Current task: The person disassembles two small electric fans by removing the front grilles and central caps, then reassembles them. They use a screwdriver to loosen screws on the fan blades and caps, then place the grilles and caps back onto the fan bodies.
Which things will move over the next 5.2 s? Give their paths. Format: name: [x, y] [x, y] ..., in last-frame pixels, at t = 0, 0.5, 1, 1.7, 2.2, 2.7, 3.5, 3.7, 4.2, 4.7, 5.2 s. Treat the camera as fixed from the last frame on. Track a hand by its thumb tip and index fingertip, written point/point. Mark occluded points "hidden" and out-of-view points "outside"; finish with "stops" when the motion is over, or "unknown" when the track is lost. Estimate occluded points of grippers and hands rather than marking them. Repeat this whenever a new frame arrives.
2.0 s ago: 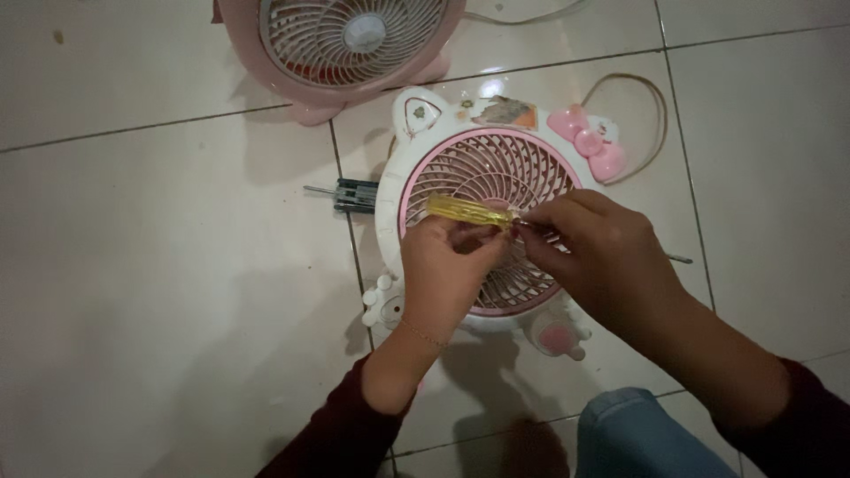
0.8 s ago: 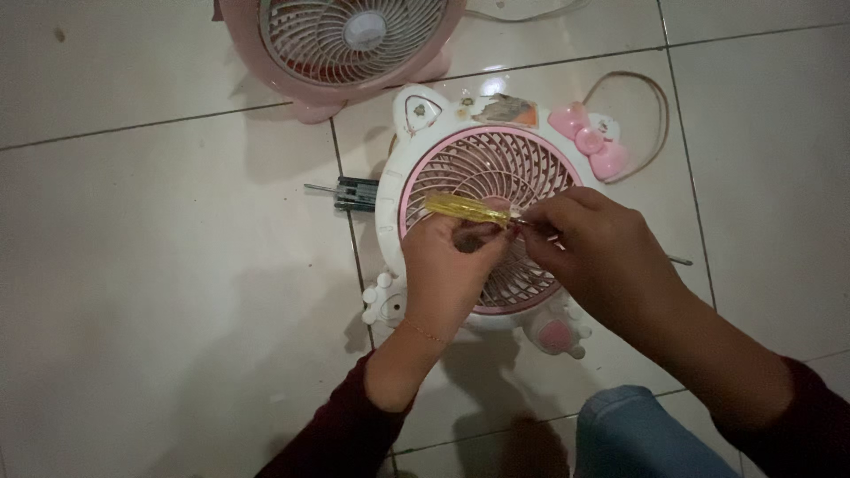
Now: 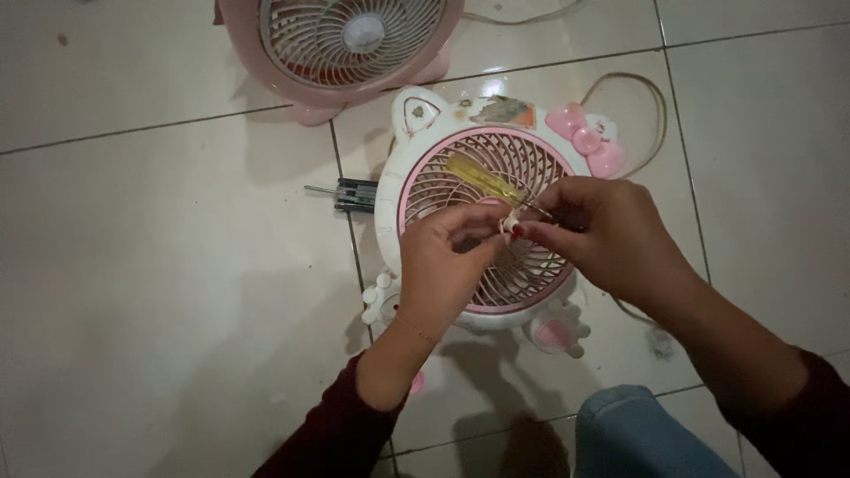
yellow-handled screwdriver: [526, 203] [531, 189] [516, 190] [515, 194] [514, 195] [646, 107] [599, 188] [586, 190] [566, 180] [567, 186] [591, 165]
small white threaded hub piece: [509, 226] [505, 215] [496, 216] [494, 216] [493, 218] [494, 216] [491, 217] [490, 217] [489, 216] [491, 213] [494, 209]
left hand: [506, 237]/[506, 208] [499, 228]/[503, 200] [482, 225]/[492, 203] [477, 222]/[492, 205] [490, 236]/[490, 209] [487, 229]/[487, 204] [486, 233]/[485, 210] [490, 233]/[486, 208] [490, 236]/[482, 209] [494, 229]/[488, 201] [494, 226]/[488, 197]
right hand: [530, 232]/[540, 225] [535, 216]/[529, 214] [513, 213]/[515, 220] [516, 222]/[514, 220] [515, 214]/[512, 220] [634, 131]/[618, 136] [566, 189]/[564, 177] [554, 196]/[554, 181] [516, 207]/[554, 179] [599, 228]/[593, 151] [594, 207]/[616, 139]

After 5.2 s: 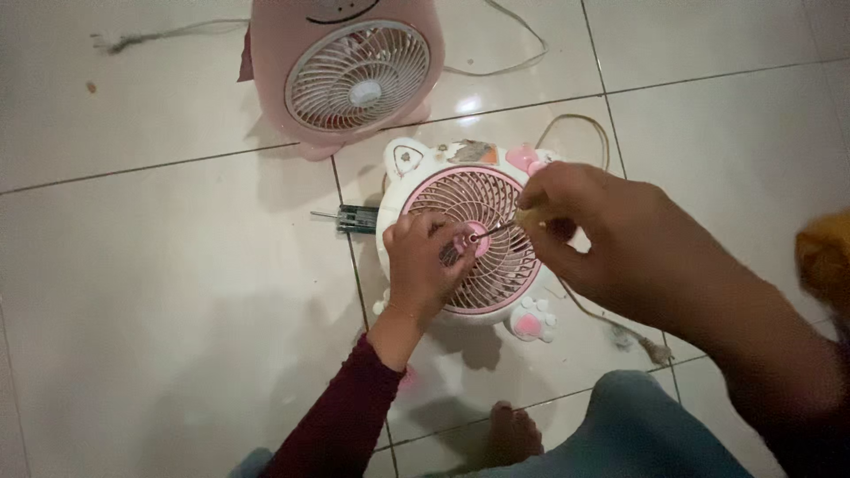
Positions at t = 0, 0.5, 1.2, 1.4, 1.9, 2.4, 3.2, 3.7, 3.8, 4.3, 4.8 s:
yellow-handled screwdriver: [521, 219] [522, 224] [517, 231] [509, 234] [512, 223] [521, 231] [502, 237] [514, 227] [513, 227] [518, 225] [514, 217]
right hand: [523, 241]/[532, 205] [536, 237]/[511, 193] [542, 256]/[514, 219] [537, 256]/[576, 234] [531, 248]/[541, 219] [539, 252]/[523, 221] [543, 253]/[541, 230] [549, 246]/[532, 210] [555, 245]/[537, 214] [536, 239]/[549, 215] [516, 209]/[528, 195]

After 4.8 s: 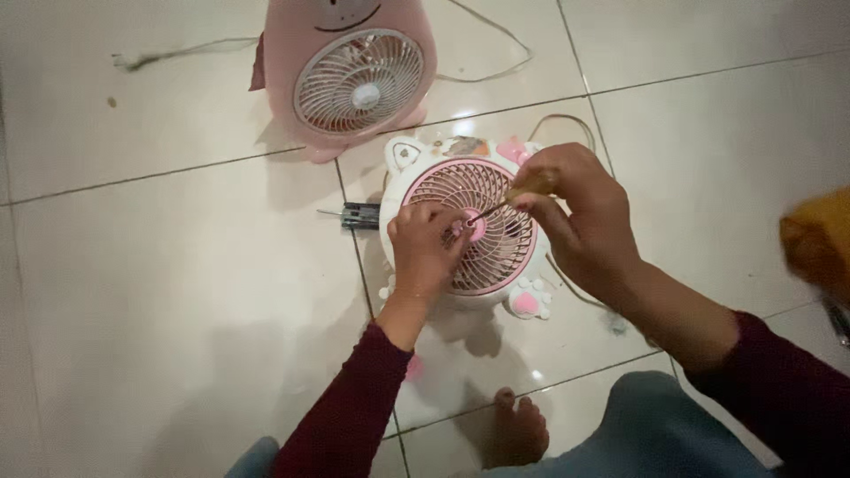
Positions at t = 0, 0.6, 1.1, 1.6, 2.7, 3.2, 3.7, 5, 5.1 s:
yellow-handled screwdriver: [510, 199] [532, 141] [404, 243] [342, 266] [336, 257] stops
round pink center cap: [412, 366] [412, 366] [412, 366] hidden [385, 315] [414, 256] [466, 211] stops
left hand: [469, 233]/[464, 215] [428, 207]/[435, 200] [314, 248]/[324, 236] [346, 278]/[351, 263] [393, 298]/[396, 289] [430, 242]/[423, 223] [451, 242]/[388, 180] stops
right hand: [511, 192]/[522, 178] [584, 103]/[574, 109] [432, 254]/[429, 242] [369, 288]/[363, 270] [383, 328]/[382, 296] [445, 245]/[434, 230] [488, 234]/[479, 202] [469, 224]/[479, 203] [469, 228]/[490, 203]

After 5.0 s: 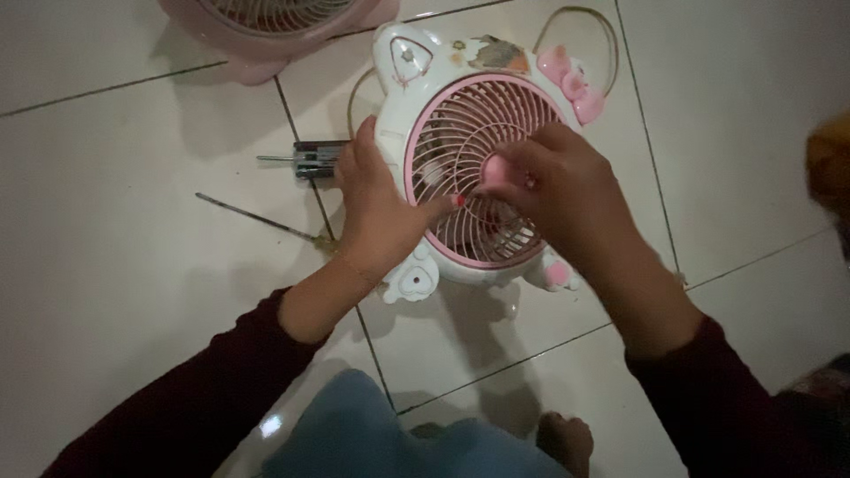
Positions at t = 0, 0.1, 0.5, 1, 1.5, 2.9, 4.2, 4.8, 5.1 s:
white and pink cat-shaped fan: [491, 170] [491, 169] [493, 169] [494, 169] [491, 171] [630, 166] [704, 103] stops
pink fan with smiling face: [276, 21] [276, 21] [276, 21] [276, 21] [276, 21] [276, 21] [276, 21] outside outside
round pink center cap: [501, 171] [500, 171] [502, 171] [503, 172] [503, 172] [620, 200] [676, 117] stops
round white center cap: outside outside outside outside outside outside outside outside [372, 12]
left hand: [455, 205]/[370, 119] [453, 203]/[371, 116] [454, 201]/[372, 110] [454, 200]/[370, 111] [453, 200]/[371, 110] [555, 175]/[566, 65] [533, 34]/outside outside [232, 10]/outside
right hand: [487, 190]/[502, 159] [484, 194]/[515, 158] [500, 193]/[523, 162] [507, 186]/[521, 169] [509, 179]/[526, 182] [658, 231]/[716, 214] [629, 47]/[625, 21] outside outside

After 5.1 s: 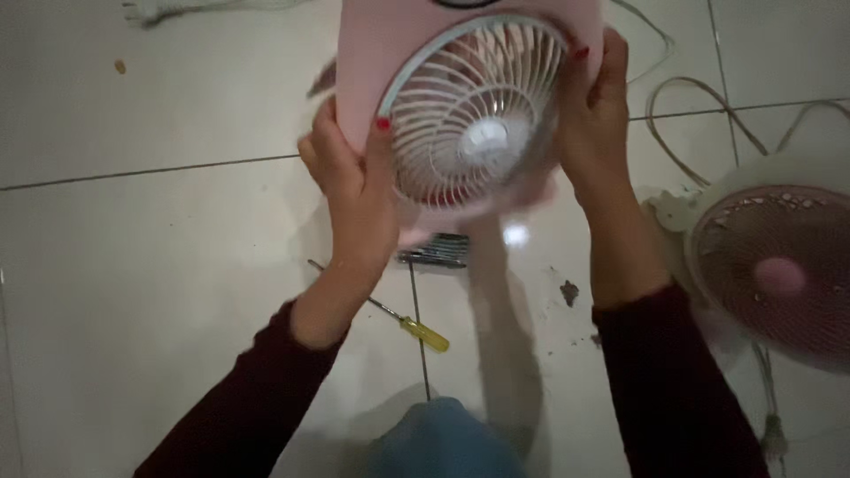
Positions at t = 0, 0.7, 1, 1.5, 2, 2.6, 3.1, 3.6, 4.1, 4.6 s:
pink fan with smiling face: [467, 100] [488, 260] [498, 261] [502, 259] [505, 256] [504, 256] [507, 253] [507, 254] [504, 249] [505, 247]
round white center cap: [485, 139] [503, 272] [508, 270] [512, 272] [515, 267] [515, 269] [513, 269] [514, 266] [513, 263] [562, 233]
left hand: [380, 135]/[345, 107] [447, 276]/[381, 223] [497, 305]/[494, 225] [501, 312]/[498, 229] [500, 309]/[501, 226] [505, 301]/[503, 223] [497, 305]/[502, 227] [502, 305]/[500, 227] [491, 306]/[496, 228] [503, 303]/[497, 221]
right hand: [574, 65]/[579, 34] [569, 218]/[589, 185] [504, 295]/[527, 257] [518, 294]/[518, 244] [510, 288]/[523, 243] [504, 297]/[510, 245] [505, 305]/[502, 257] [508, 293]/[517, 247] [505, 293]/[512, 239] [555, 247]/[553, 217]

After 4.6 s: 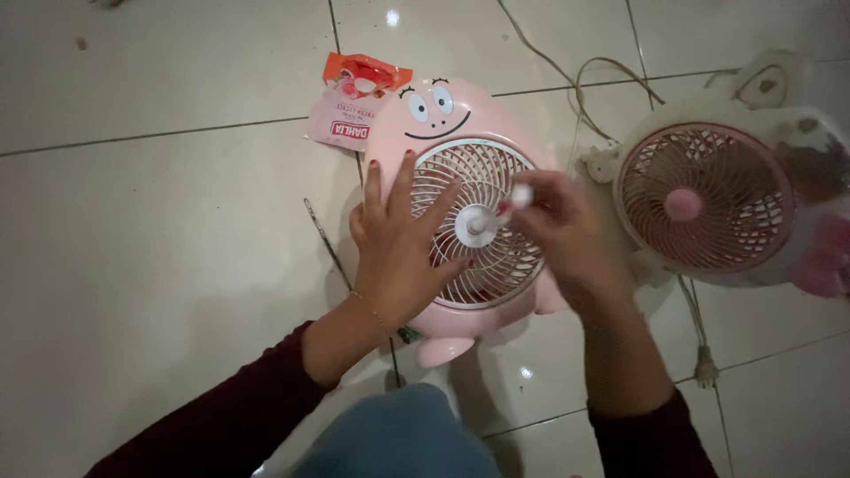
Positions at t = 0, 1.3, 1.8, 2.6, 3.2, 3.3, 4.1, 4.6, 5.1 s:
pink fan with smiling face: [467, 216] [457, 212] [462, 212] [460, 213] [456, 203] [458, 202] [457, 200] [465, 212] [475, 208]
round white center cap: [521, 197] [538, 244] [527, 247] [569, 206] [576, 221] [577, 224] [586, 245] [605, 233] hidden
left hand: [463, 268]/[458, 183] [440, 258]/[430, 181] [424, 231]/[452, 174] [459, 224]/[427, 173] [480, 264]/[424, 160] [480, 311]/[451, 169] [494, 291]/[465, 179] [485, 250]/[468, 207] [504, 298]/[488, 194]
right hand: [513, 210]/[513, 183] [491, 267]/[531, 191] [492, 264]/[502, 211] [548, 196]/[548, 190] [564, 217]/[547, 214] [569, 218]/[552, 214] [554, 230]/[547, 203] [527, 264]/[533, 226] [518, 277]/[521, 238]

